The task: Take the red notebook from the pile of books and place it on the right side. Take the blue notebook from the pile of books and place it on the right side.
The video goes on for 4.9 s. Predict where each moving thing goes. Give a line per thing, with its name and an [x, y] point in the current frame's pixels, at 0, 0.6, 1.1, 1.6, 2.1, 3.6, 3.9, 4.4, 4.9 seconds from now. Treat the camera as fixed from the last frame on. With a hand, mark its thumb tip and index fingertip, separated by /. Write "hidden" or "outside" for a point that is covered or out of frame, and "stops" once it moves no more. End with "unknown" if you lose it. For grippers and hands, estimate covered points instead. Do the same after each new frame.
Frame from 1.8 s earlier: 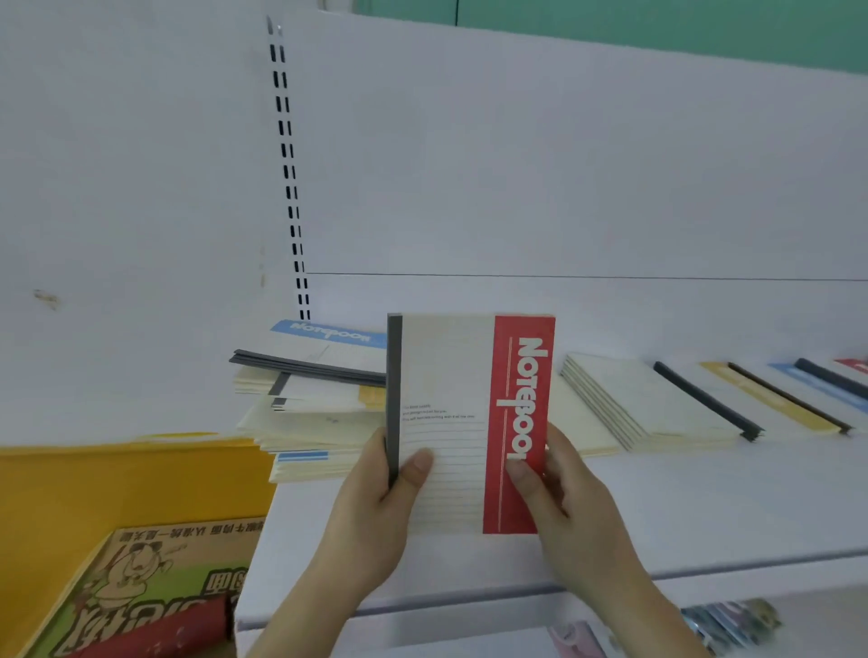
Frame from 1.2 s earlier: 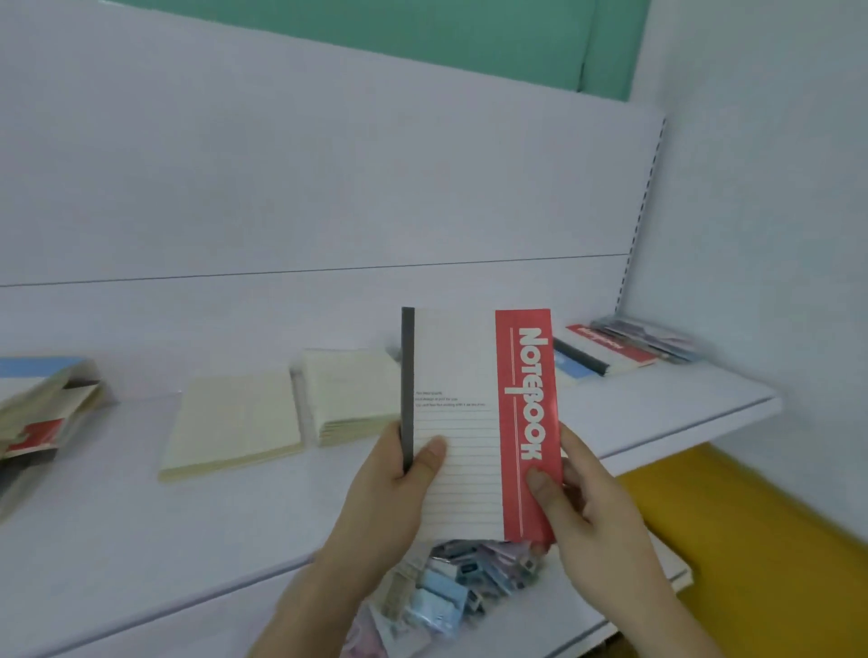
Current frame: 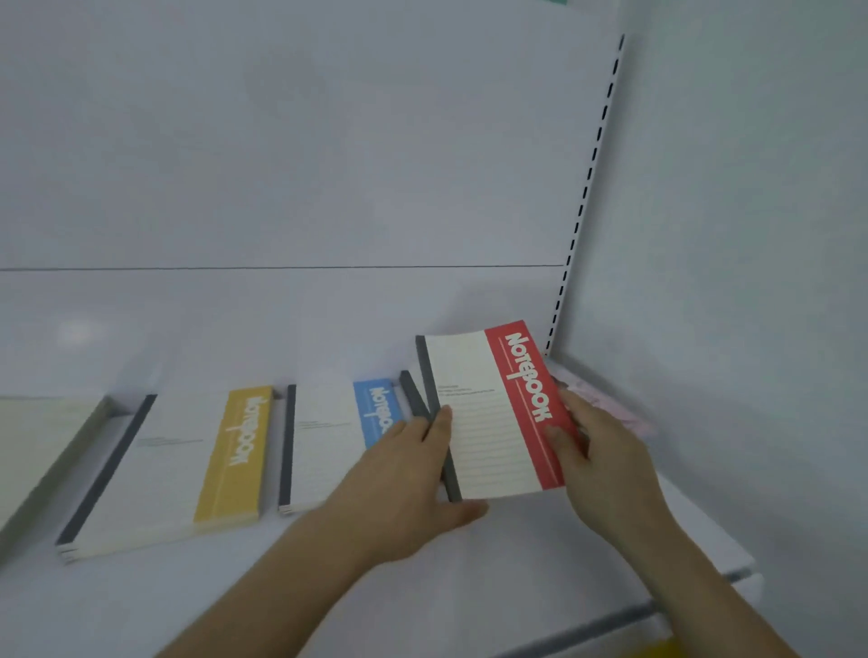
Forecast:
left hand: [490, 498]/[458, 391] [485, 460]/[448, 437] [480, 459]/[446, 425] [474, 461]/[446, 436] [478, 462]/[447, 423] unknown
right hand: [542, 418]/[534, 393] [525, 410]/[521, 413] [510, 459]/[519, 435] stops

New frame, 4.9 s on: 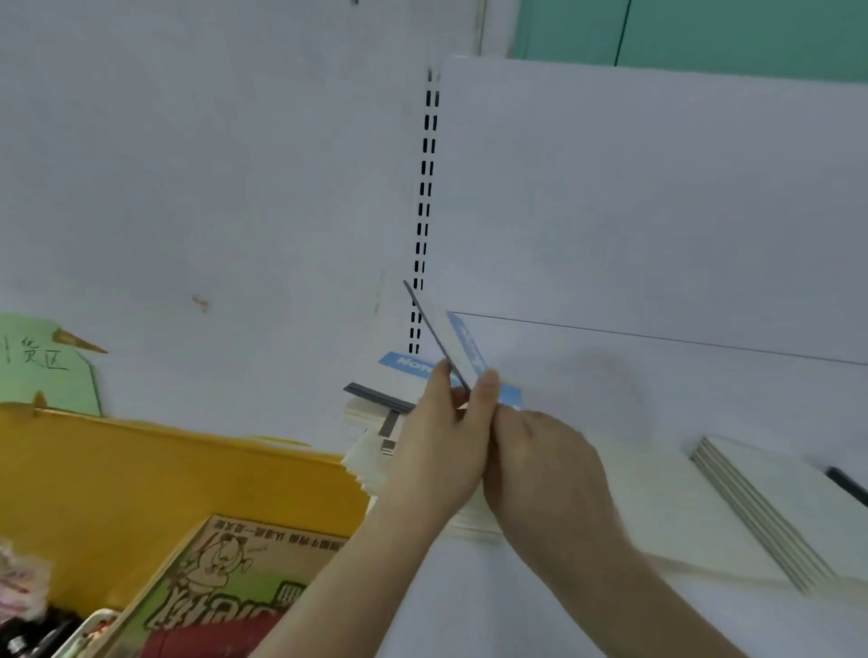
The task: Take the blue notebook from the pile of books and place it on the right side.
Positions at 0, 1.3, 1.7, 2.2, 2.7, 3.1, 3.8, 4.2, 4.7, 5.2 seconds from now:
blue-striped notebook: [450, 339] [391, 341] [344, 338] [294, 355] [344, 343] [364, 341] [301, 348] [315, 342] [397, 334] hidden
blue-striped notebook: [400, 380] [463, 371] [431, 380] [383, 395] [416, 391] [383, 341] hidden hidden hidden hidden
blue-striped notebook: hidden hidden [509, 392] [477, 399] [461, 344] [453, 374] [395, 392] [406, 389] hidden hidden
blue-striped notebook: hidden hidden hidden hidden hidden hidden [479, 395] [501, 340] [477, 368] [598, 443]
left hand: [489, 371]/[480, 368] [432, 363]/[446, 365] [383, 384]/[394, 368] [332, 393]/[344, 371] [386, 387]/[399, 368] [423, 392]/[422, 377] [350, 392]/[354, 376] [361, 381]/[367, 367] [450, 387]/[447, 376] [548, 465]/[540, 449]
right hand: [498, 439]/[494, 444] [443, 446]/[442, 422] [523, 399]/[512, 376] [486, 406]/[507, 434] [495, 396]/[503, 428] [432, 463]/[424, 428] [477, 410]/[493, 425] [555, 344]/[559, 381] [476, 448]/[467, 424] [643, 474]/[640, 485]

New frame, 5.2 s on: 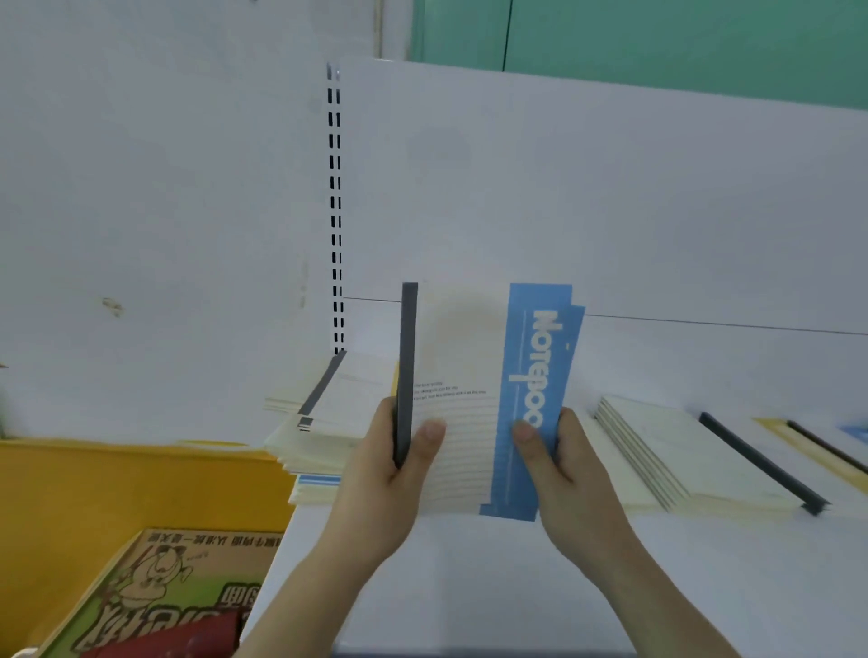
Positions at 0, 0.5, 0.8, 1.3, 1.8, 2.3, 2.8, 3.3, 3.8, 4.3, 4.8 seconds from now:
blue-striped notebook: [481, 399] [528, 487] [515, 482] [631, 472] outside outside outside outside outside outside outside
left hand: [437, 420]/[434, 409] [466, 493]/[439, 484] [452, 494]/[436, 477] [555, 470]/[547, 467] outside/[857, 465] outside outside outside outside outside outside
right hand: [519, 421]/[519, 431] [530, 499]/[529, 473] [526, 504]/[526, 493] [658, 534]/[661, 486] outside outside outside outside outside outside outside

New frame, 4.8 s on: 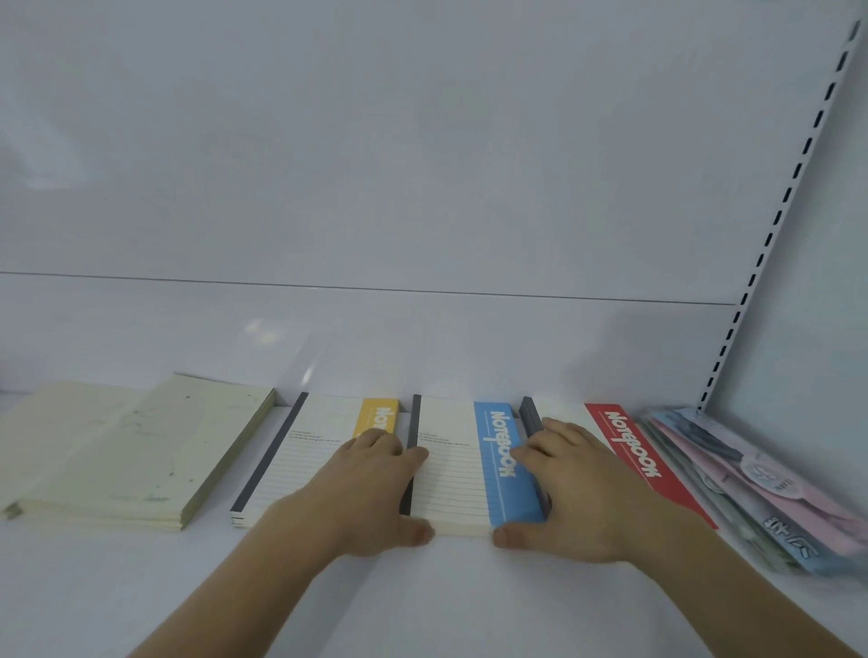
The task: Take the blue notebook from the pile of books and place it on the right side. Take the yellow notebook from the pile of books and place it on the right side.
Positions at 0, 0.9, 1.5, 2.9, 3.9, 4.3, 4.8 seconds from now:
blue-striped notebook: [471, 463] [505, 450] stops
left hand: [436, 525]/[426, 446] outside outside outside outside outside outside
right hand: [493, 535]/[504, 448] outside/[109, 461] outside outside outside outside outside

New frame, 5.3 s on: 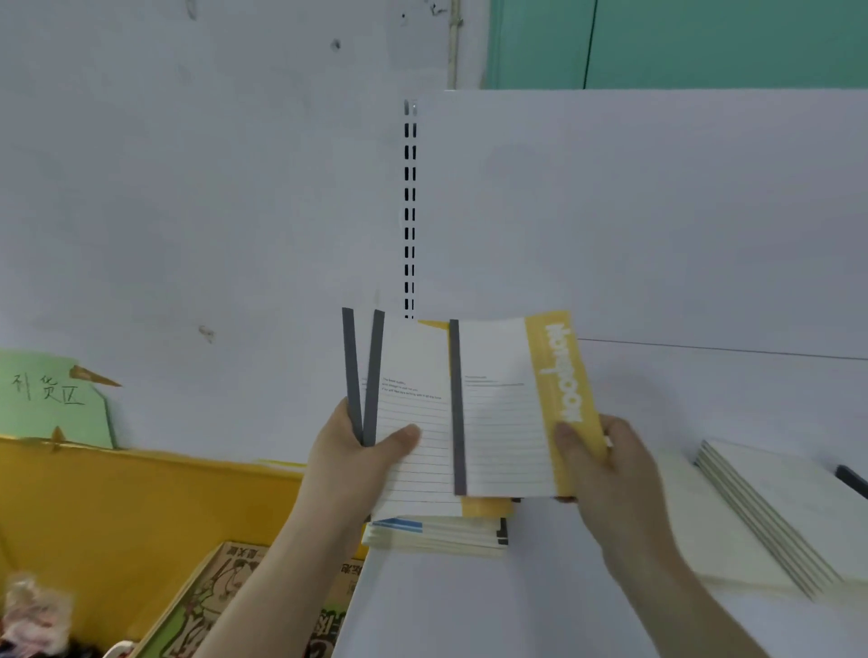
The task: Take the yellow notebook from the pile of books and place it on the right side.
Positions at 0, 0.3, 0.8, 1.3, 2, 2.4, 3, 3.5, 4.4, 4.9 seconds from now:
yellow-striped notebook: [415, 414] [420, 375] hidden hidden hidden hidden hidden hidden hidden hidden
yellow-striped notebook: [357, 373] [394, 374] [504, 408] [481, 439] hidden hidden hidden hidden hidden hidden
yellow-striped notebook: [525, 406] [497, 419] [598, 466] [565, 461] [539, 457] [518, 505] [581, 483] outside outside outside
yellow-striped notebook: hidden hidden [432, 441] [437, 431] [430, 419] hidden hidden hidden hidden hidden
left hand: [415, 426]/[398, 401] [461, 428]/[441, 405] [531, 467]/[538, 498] [423, 444]/[396, 453] [485, 484]/[459, 458] [482, 502]/[469, 496] [545, 504]/[538, 505] outside outside outside
right hand: [563, 420]/[571, 424] [531, 448]/[538, 451] [628, 497]/[634, 488] [605, 487]/[609, 484] [567, 492]/[587, 463] [540, 537]/[554, 497] [665, 582]/[647, 543] outside outside outside

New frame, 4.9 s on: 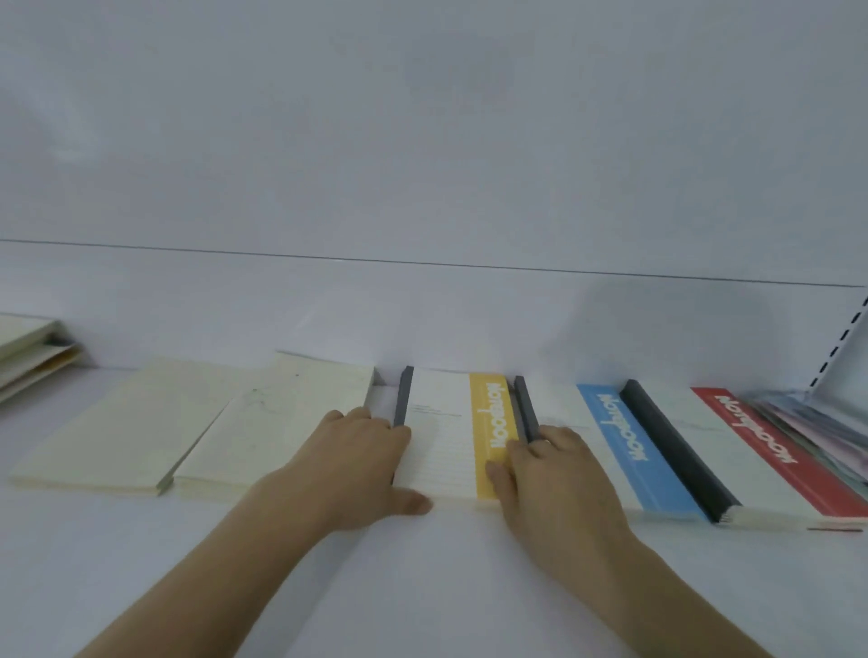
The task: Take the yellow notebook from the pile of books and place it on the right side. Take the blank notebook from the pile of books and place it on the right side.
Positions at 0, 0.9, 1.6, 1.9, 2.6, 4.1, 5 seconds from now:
yellow-striped notebook: [456, 434] [460, 436] [476, 432] [476, 432] hidden hidden hidden
blank cream notebook: [22, 334] [22, 334] [22, 334] [22, 334] [22, 334] outside outside
left hand: [436, 490]/[396, 451] [429, 494]/[408, 434] [126, 489]/[126, 446] outside outside outside outside
right hand: [494, 459]/[514, 486] [480, 503]/[495, 431] [176, 512]/[241, 419] outside outside outside outside

